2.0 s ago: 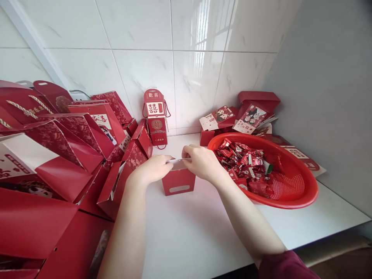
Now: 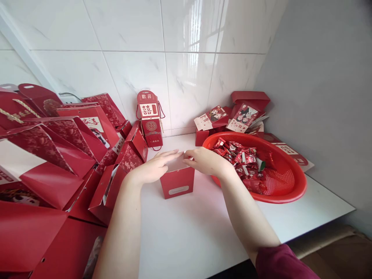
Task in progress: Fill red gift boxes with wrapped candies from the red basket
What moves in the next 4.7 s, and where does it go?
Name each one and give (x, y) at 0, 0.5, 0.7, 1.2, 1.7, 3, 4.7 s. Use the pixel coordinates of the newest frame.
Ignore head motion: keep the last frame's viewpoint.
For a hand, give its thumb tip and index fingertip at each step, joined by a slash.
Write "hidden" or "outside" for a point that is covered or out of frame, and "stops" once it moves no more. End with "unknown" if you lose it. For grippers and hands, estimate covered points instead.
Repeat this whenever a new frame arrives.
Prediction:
red gift box with oval window: (177, 179) (178, 175) (179, 175) (180, 175) (179, 176) (181, 186) (177, 186)
bright red and yellow candy packet: hidden hidden hidden hidden hidden (208, 151) (178, 141)
left hand: (164, 167)/(181, 152) (178, 167)/(187, 152) (179, 166)/(188, 151) (179, 165)/(188, 151) (180, 165)/(188, 152) (177, 180)/(191, 159) unknown
right hand: (186, 158)/(187, 163) (238, 156)/(238, 158) (266, 157)/(268, 164) (265, 166)/(266, 166) (272, 171)/(268, 177) (218, 154)/(217, 154) (188, 153)/(178, 155)

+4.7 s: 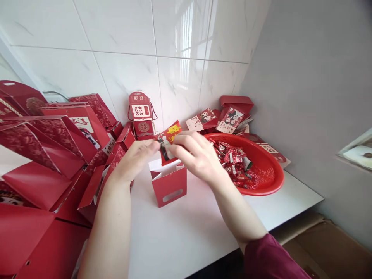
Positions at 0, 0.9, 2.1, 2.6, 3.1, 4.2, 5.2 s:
bright red and yellow candy packet: (169, 140) (164, 146) hidden hidden hidden hidden hidden
right hand: (179, 151)/(169, 153) (167, 145)/(169, 149) unknown

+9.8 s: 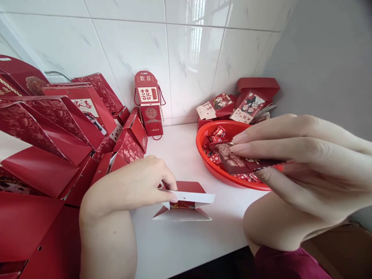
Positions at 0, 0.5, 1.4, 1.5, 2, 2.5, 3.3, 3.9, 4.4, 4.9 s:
red gift box with oval window: (183, 203) (177, 180) (173, 178) (173, 177) (169, 175) (179, 175) (186, 181) (177, 178) (176, 188) (178, 178)
dark red candy packet: (241, 159) (207, 151) hidden hidden hidden hidden hidden hidden hidden hidden
left hand: (174, 196)/(169, 208) (168, 157)/(166, 167) (168, 171)/(163, 169) (165, 170)/(162, 169) (166, 162)/(163, 166) (177, 161)/(166, 167) (174, 172)/(166, 180) (229, 216)/(213, 215) (184, 179)/(166, 183) (165, 167)/(161, 171)
right hand: (253, 153)/(235, 157) (223, 154)/(214, 144) (182, 167)/(178, 154) (184, 165)/(177, 150) (174, 157)/(180, 165) (188, 153)/(187, 158) (200, 159)/(192, 164) (194, 163)/(183, 169) (209, 147)/(198, 154) (195, 158)/(189, 152)

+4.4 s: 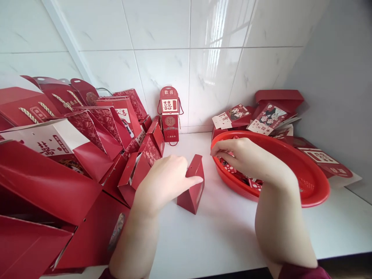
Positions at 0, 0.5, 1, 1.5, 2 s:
red gift box with oval window: (192, 186) (194, 178) stops
left hand: (200, 178)/(184, 181) (183, 167)/(180, 170) (184, 170)/(177, 170) (185, 166)/(179, 170) (184, 163)/(185, 168)
right hand: (226, 151)/(215, 158) (211, 161)/(205, 155) (209, 163)/(206, 165) (205, 158)/(205, 167) (205, 158)/(203, 163)

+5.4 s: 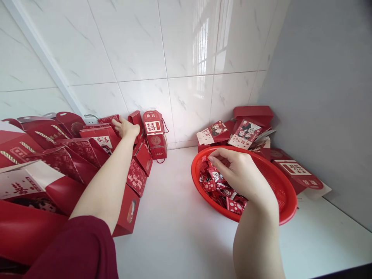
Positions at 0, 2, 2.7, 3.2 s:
red and white gift box with cartoon couple: (212, 133) (212, 133) (212, 133) (198, 142)
left hand: (140, 126)/(122, 117) (182, 185)/(178, 176) (182, 187)/(179, 178) (176, 177)/(177, 173)
right hand: (214, 159)/(212, 163) (271, 157)/(270, 153) (218, 143)/(212, 138) (201, 156)/(207, 133)

